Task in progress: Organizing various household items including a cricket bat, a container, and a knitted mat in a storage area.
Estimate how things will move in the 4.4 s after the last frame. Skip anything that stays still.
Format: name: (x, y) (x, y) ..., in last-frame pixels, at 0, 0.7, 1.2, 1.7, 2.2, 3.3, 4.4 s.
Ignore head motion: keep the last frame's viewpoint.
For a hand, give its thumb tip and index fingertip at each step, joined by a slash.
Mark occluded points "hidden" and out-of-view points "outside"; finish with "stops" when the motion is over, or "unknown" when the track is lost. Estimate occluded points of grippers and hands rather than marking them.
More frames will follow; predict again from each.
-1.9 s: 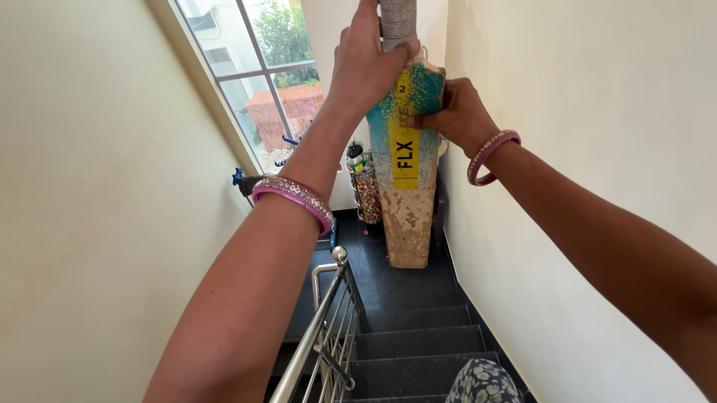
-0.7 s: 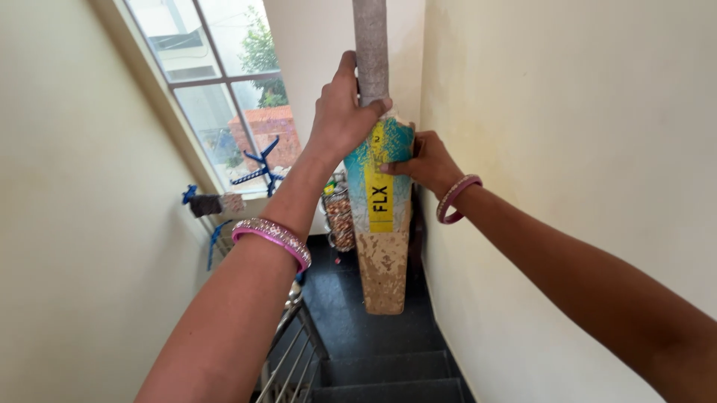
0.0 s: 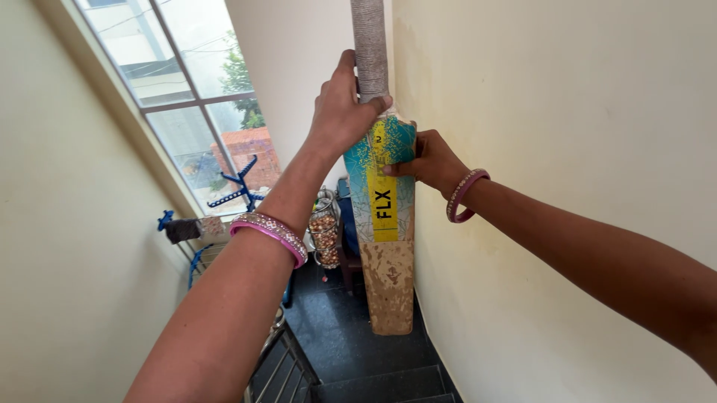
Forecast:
FLX cricket bat: (382, 181) (375, 185) (366, 182) (355, 174) (351, 179) (353, 170) (352, 170)
left hand: (387, 99)/(366, 65) (377, 106)/(356, 72) (368, 111)/(346, 75) (356, 104)/(340, 88) (350, 107)/(334, 93) (356, 114)/(335, 79) (356, 119)/(342, 90)
right hand: (384, 173)/(386, 160) (380, 172)/(380, 164) (373, 173)/(374, 164) (360, 165)/(360, 155) stops

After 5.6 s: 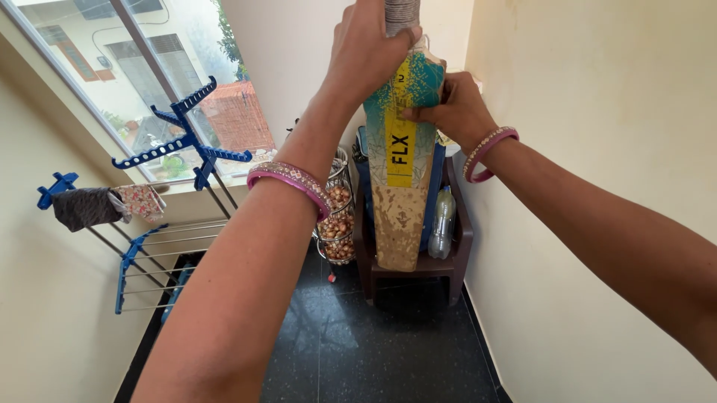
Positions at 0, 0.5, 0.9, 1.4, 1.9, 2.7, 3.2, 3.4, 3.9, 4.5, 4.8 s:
FLX cricket bat: (400, 128) (402, 133) (380, 121) (396, 102) (435, 91) (429, 76) (430, 79) (431, 80) (432, 83) (458, 79) (489, 79)
black and white cord bundle: hidden hidden hidden hidden hidden hidden hidden hidden hidden (384, 125) (435, 104)
left hand: (417, 28)/(396, 2) (413, 38)/(399, 26) (387, 34)/(367, 9) (412, 13)/outside (361, 93)/(365, 85) (372, 169)/(372, 166) (377, 190)/(376, 181) (382, 195)/(380, 186) (386, 199)/(387, 198) (392, 134)/(387, 134) (451, 117)/(451, 112)
right hand: (404, 114)/(405, 100) (404, 120)/(406, 107) (381, 111)/(384, 98) (390, 82)/(392, 72) (436, 60)/(453, 53) (439, 42)/(469, 32) unknown

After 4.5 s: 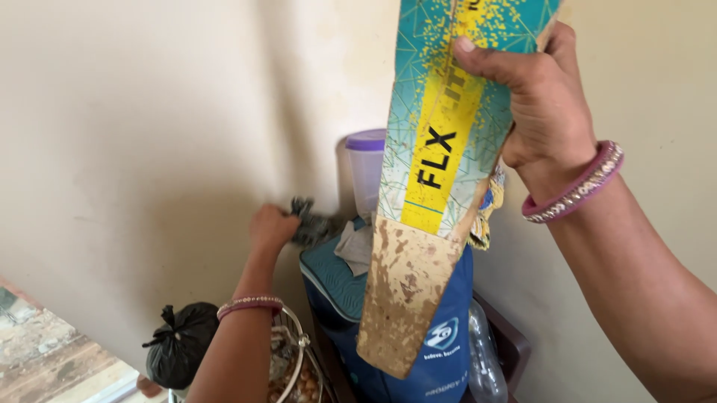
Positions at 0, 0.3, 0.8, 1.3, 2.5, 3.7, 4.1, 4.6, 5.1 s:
FLX cricket bat: (446, 118) (525, 102) (516, 127) (356, 146) (301, 210) (278, 195) (259, 200) (279, 211) (269, 210)
black and white cord bundle: (311, 226) (398, 170) (401, 207) (419, 218) stops
left hand: (296, 219)/(288, 221) (374, 173)/(368, 167) (384, 226)/(373, 203) (298, 294)/(291, 294) (347, 334)/(345, 346) (352, 338)/(353, 348) (359, 342)/(359, 352) (354, 347)/(353, 354) (344, 348)/(345, 359)
right hand: (464, 45)/(505, 21) (562, 20)/outside (571, 57)/(576, 48) (365, 87)/(404, 52) (287, 180)/(302, 163) (268, 178)/(281, 158) (257, 197)/(280, 183) (271, 203)/(292, 191) (255, 187)/(258, 174)

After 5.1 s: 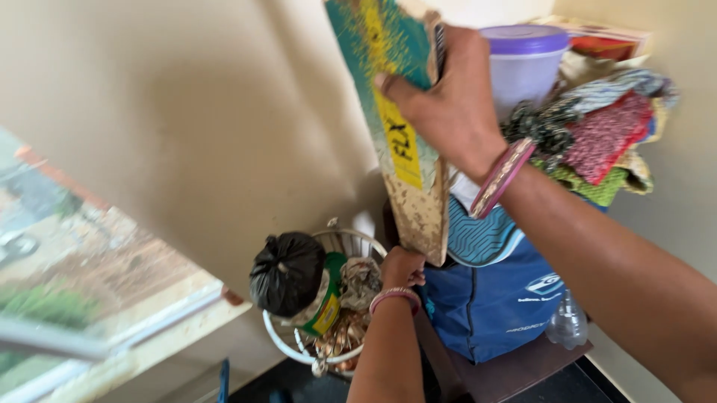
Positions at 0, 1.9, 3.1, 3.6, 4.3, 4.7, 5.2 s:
FLX cricket bat: (398, 106) hidden (397, 150) (399, 169) (402, 176) (403, 181) (406, 180)
left hand: (421, 261)/(422, 271) (387, 244)/(386, 256) (392, 244)/(391, 258) (397, 243)/(396, 257) (400, 244)/(395, 259) (399, 245)/(400, 257) (397, 230)/(386, 234)

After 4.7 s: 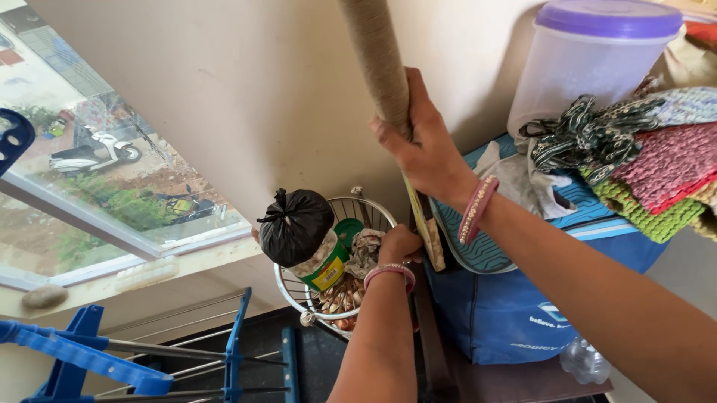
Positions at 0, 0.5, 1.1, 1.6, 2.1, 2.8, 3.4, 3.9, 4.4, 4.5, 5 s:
FLX cricket bat: (410, 179) (415, 179) (437, 181) (440, 171) (450, 167) (460, 163) (461, 159) (472, 160) (471, 167) (472, 166) (482, 160)
left hand: (418, 239)/(416, 251) (419, 223)/(408, 225) (426, 228)/(422, 235) (434, 227)/(427, 223) (410, 233)/(409, 233) (446, 243)/(444, 250) (447, 243)/(442, 252) (455, 242)/(448, 250) (464, 240)/(458, 236) (472, 232)/(465, 229) (480, 43)/(494, 52)
right hand: (375, 122)/(385, 84) (378, 126)/(386, 105) (398, 133)/(407, 110) (408, 127)/(416, 104) (419, 125)/(426, 104) (425, 119)/(432, 96) (431, 108)/(440, 91) (445, 114)/(452, 95) (447, 118)/(454, 101) (446, 120)/(453, 101) (457, 111)/(466, 84)

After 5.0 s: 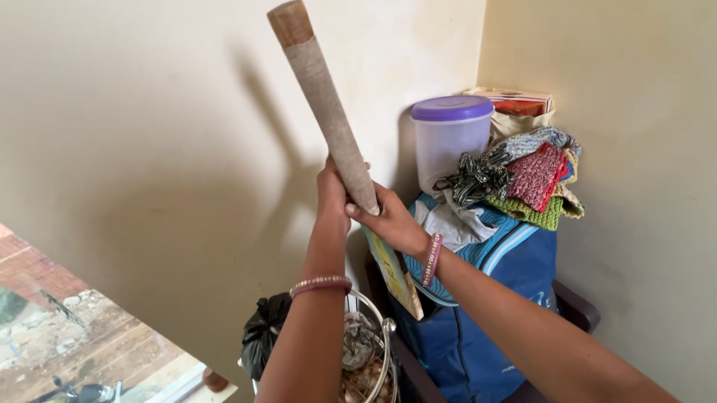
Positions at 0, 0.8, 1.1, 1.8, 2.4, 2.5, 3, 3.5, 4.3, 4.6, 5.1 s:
FLX cricket bat: (379, 241) (382, 264) (385, 258) (353, 249) stops
black and white cord bundle: (474, 179) (474, 179) (474, 179) (474, 179) (436, 197) (441, 200) (488, 158) (509, 160) (512, 143) (504, 124) (457, 137)
light grey cloth: (457, 222) (457, 222) (457, 222) (457, 222) (457, 222) (457, 222) (408, 246) (438, 191) (485, 151) (477, 128) (434, 143)
plastic container with purple lid: (453, 139) (453, 139) (453, 139) (453, 139) (453, 139) (453, 139) (453, 139) (453, 139) (388, 170) (399, 176) (374, 185)
left hand: (346, 157)/(358, 160) (310, 133)/(350, 170) (291, 150)/(326, 165) (356, 211)/(352, 197) (422, 217)/(407, 200) (421, 211)/(417, 202) (446, 249)/(410, 209) (405, 189)/(404, 185) (379, 168)/(362, 167) (388, 144)/(352, 169) (363, 164)/(328, 172)
right hand: (347, 209)/(346, 187) (352, 236)/(345, 220) (342, 238)/(348, 213) (411, 260)/(409, 255) (445, 216)/(437, 165) (444, 222)/(430, 180) (478, 182)/(488, 168) (502, 186)/(509, 154) (477, 163)/(477, 162) (474, 132)/(463, 135) (428, 144)/(419, 153)

